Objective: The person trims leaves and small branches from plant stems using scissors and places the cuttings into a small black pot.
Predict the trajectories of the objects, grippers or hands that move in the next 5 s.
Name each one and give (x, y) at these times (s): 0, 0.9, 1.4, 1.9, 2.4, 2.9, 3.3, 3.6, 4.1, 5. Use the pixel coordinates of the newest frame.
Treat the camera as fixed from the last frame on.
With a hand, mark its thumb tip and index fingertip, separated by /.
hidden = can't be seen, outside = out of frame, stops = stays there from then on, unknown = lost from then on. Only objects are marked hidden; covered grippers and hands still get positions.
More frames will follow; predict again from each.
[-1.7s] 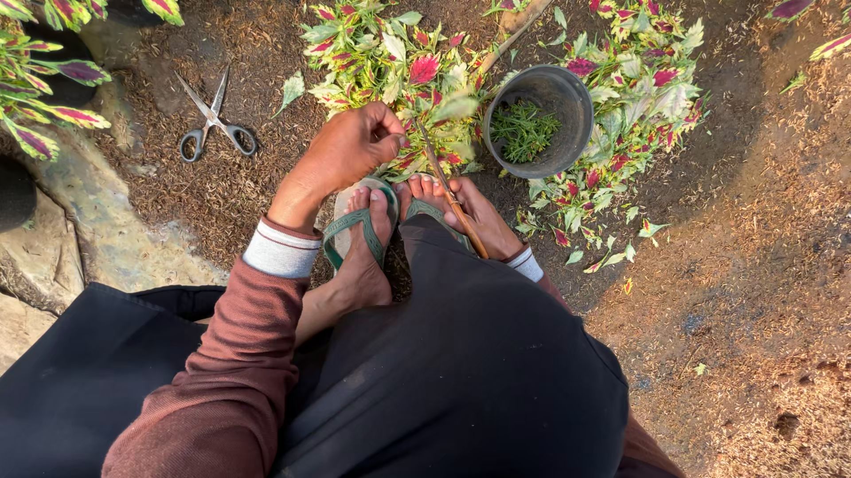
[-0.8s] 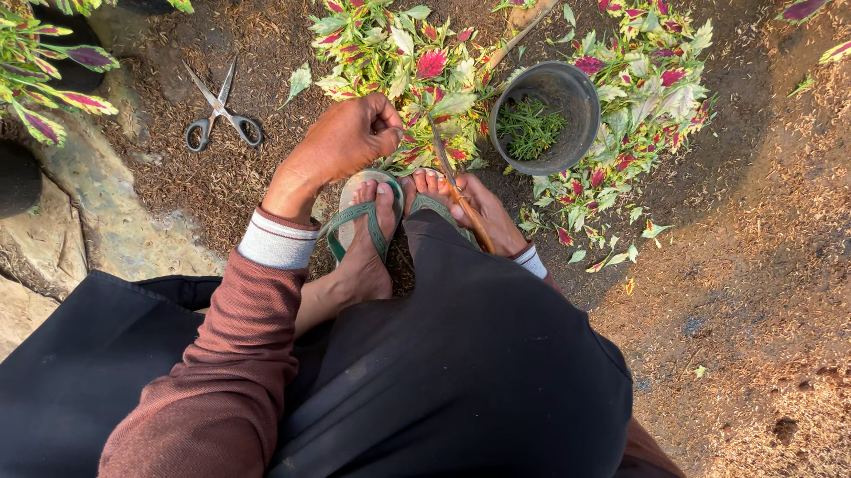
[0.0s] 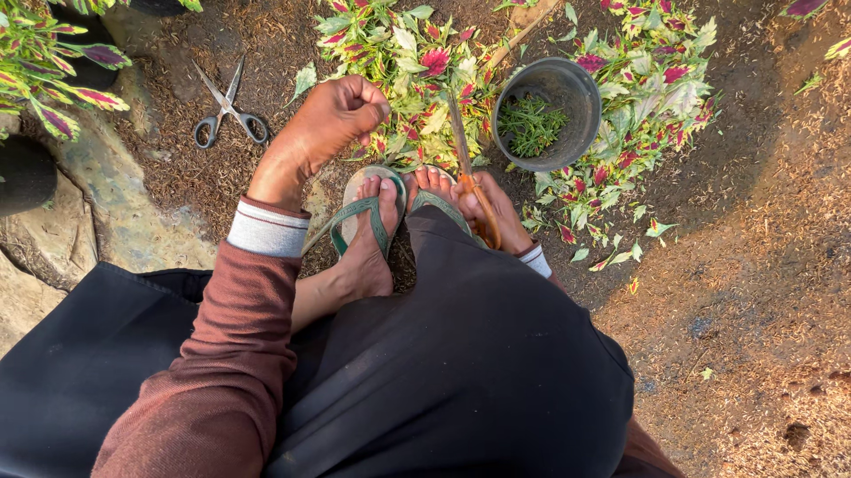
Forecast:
orange-handled scissors: (465, 167) (491, 180) (502, 190) (463, 176) (460, 181) (459, 179) (459, 178) (473, 173) (468, 170) (479, 181)
green and red coleus sprig: hidden (362, 52) (369, 45) (428, 92) (430, 106) (431, 118) (424, 118) (412, 102) (421, 125) hidden
left hand: (383, 114)/(380, 113) (339, 47)/(340, 39) (349, 16)/(346, 21) (393, 84)/(393, 94) (393, 90)/(394, 101) (406, 115)/(402, 123) (405, 118)/(401, 125) (389, 95)/(387, 102) (412, 115)/(403, 117) (457, 92)/(450, 101)
right hand: (468, 196)/(463, 190) (431, 215)/(438, 200) (409, 205)/(415, 184) (463, 204)/(470, 185) (457, 204)/(464, 191) (459, 204)/(463, 189) (465, 200)/(467, 185) (470, 209)/(486, 177) (456, 212)/(485, 171) (480, 206)/(500, 186)

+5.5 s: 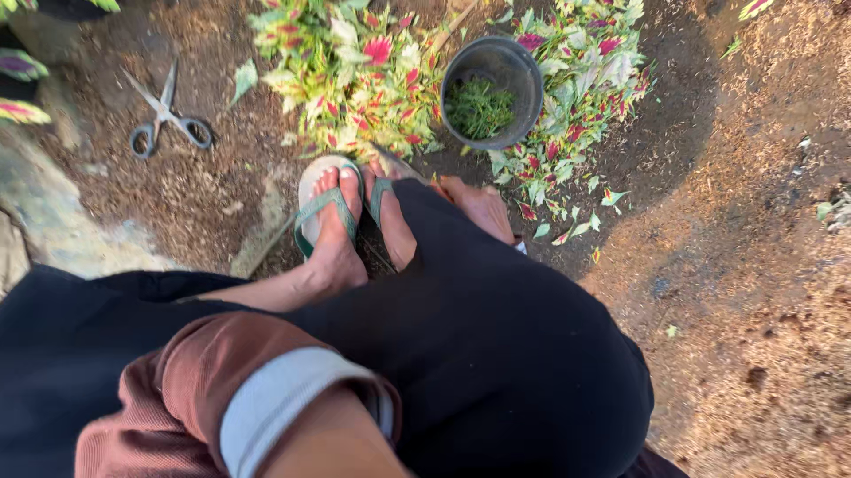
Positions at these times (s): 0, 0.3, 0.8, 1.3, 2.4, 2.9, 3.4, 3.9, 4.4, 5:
orange-handled scissors: (425, 182) (424, 172) (386, 51) outside outside outside (341, 28) (341, 106) (353, 105) (354, 86)
thin green coleus sprig: hidden hidden hidden hidden (284, 31) (272, 60) (242, 0) outside outside outside
left hand: (412, 235)/(435, 206) (356, 183)/(356, 171) outside/(346, 473) (292, 427)/(340, 351) (266, 50)/(278, 32) (255, 48)/(255, 50) outside (273, 0)/outside (280, 7)/(272, 3) (285, 12)/(279, 10)
right hand: (437, 197)/(446, 191) (433, 194)/(442, 173) (410, 84)/(414, 25) outside (366, 35)/(386, 9) (352, 32)/(376, 3) (351, 56)/(358, 41) (350, 128)/(346, 129) (359, 120)/(350, 123) (360, 101)/(351, 114)

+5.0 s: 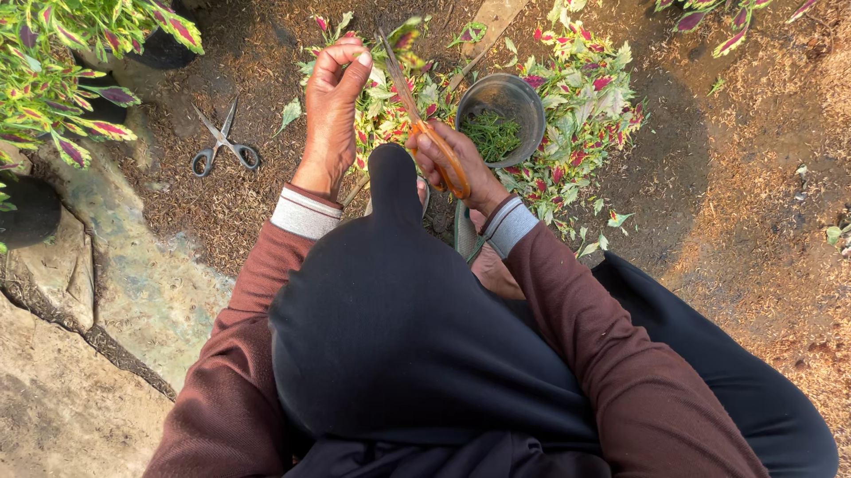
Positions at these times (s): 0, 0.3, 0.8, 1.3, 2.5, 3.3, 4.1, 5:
orange-handled scissors: (416, 121) (428, 120) (435, 111) (420, 119) (412, 112) (381, 139) (382, 137) (388, 131)
thin green coleus sprig: (396, 45) (377, 59) hidden hidden hidden hidden hidden hidden
variegated coleus sprig: hidden hidden hidden (359, 112) (345, 74) (361, 34) (306, 55) (319, 57)
left hand: (366, 62)/(361, 60) (360, 53)/(353, 52) (296, 60)/(296, 43) (352, 111)/(354, 106) (322, 62)/(312, 59) (330, 36)/(320, 48) (280, 29)/(268, 43) (294, 33)/(283, 48)
right hand: (422, 133)/(409, 144) (434, 132)/(424, 148) (433, 123)/(429, 132) (422, 130)/(413, 137) (411, 126)/(415, 129) (382, 157)/(377, 158) (384, 152)/(389, 147) (390, 152)/(403, 143)

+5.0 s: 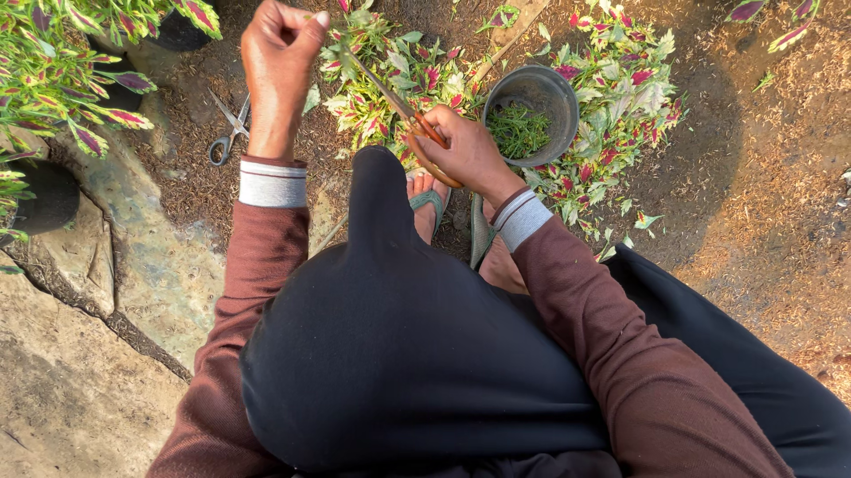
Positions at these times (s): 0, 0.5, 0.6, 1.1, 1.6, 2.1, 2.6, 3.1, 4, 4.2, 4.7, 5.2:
orange-handled scissors: (412, 119) (417, 110) (418, 109) (430, 103) (423, 104) (434, 107) (420, 151) (455, 111) (451, 107) (450, 103) (442, 95) (442, 84)
variegated coleus sprig: (346, 40) (357, 29) (363, 30) (342, 5) (374, 14) (379, 25) hidden hidden hidden hidden hidden hidden
left hand: (322, 15)/(310, 30) (335, 22)/(320, 32) (340, 24)/(326, 34) (313, 1)/(302, 13) (357, 27)/(349, 28) (358, 20)/(349, 29) (435, 42)/(410, 3) (347, 73)/(348, 67) (391, 74)/(384, 63) (383, 82)/(382, 64) (373, 110)/(370, 106) (353, 132)/(352, 125)
right hand: (414, 141)/(427, 133) (419, 128)/(423, 126) (420, 127)/(425, 126) (438, 122)/(423, 127) (438, 116)/(410, 133) (449, 119)/(428, 138) (426, 158)/(426, 172) (458, 120)/(449, 135) (451, 117)/(446, 131) (450, 116)/(449, 126) (443, 103)/(441, 109) (444, 98)/(444, 107)

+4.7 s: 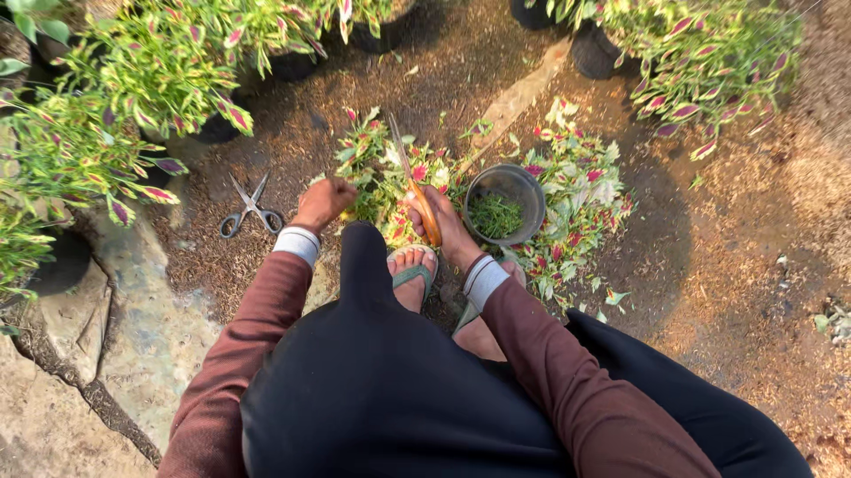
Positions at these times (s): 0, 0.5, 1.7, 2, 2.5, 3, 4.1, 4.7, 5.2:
orange-handled scissors: (414, 190) (413, 182) (385, 207) (390, 200) (398, 191) (403, 210) (418, 187) (428, 209) (429, 199)
branched pale green coleus sprig: hidden hidden (313, 116) (335, 123) (347, 124) (355, 120) (377, 148) hidden hidden
left hand: (355, 197)/(353, 194) (336, 215)/(335, 209) (303, 146)/(311, 158) (319, 158)/(319, 165) (329, 158)/(327, 168) (341, 145)/(358, 162) (363, 170)/(373, 191) (353, 151)/(354, 153) (357, 209)/(354, 201)
right hand: (414, 197)/(413, 202) (415, 193)/(416, 200) (385, 218)/(387, 216) (386, 215)/(388, 213) (398, 207)/(400, 208) (406, 228)/(402, 220) (421, 204)/(412, 207) (424, 210)/(429, 220) (425, 202)/(426, 216)

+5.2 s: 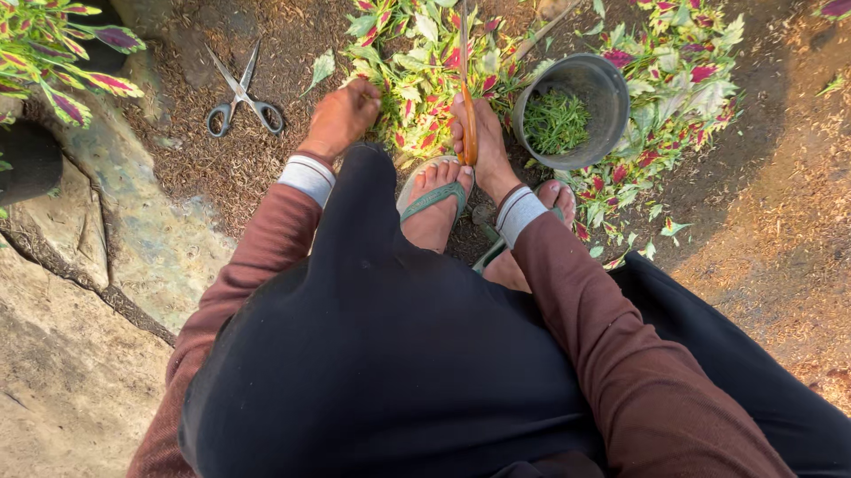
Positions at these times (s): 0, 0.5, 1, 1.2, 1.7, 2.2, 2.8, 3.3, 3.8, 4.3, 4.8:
orange-handled scissors: (465, 96) (462, 90) (481, 88) (484, 91) (488, 92) (485, 95) (484, 91) (471, 84) (427, 112) stops
bushy coleus stem: (395, 90) (406, 85) (412, 78) (419, 73) (405, 75) (422, 70) (421, 60) (406, 22) outside outside outside
left hand: (376, 106)/(373, 95) (383, 103)/(373, 104) (391, 102)/(390, 98) (412, 104)/(410, 91) (386, 69)/(384, 69) (405, 55)/(428, 40) (398, 78)/(404, 75) (369, 59)/(370, 60) (362, 28)/(368, 31) (378, 42)/(385, 48) (375, 39)/(385, 46)
right hand: (461, 100)/(460, 118) (459, 99)/(456, 112) (474, 98)/(478, 110) (479, 101)/(481, 118) (485, 98)/(483, 115) (483, 99)/(481, 117) (479, 97)/(483, 113) (463, 103)/(468, 105) (416, 140)/(430, 122) (424, 129)/(432, 118) (427, 129)/(431, 117)

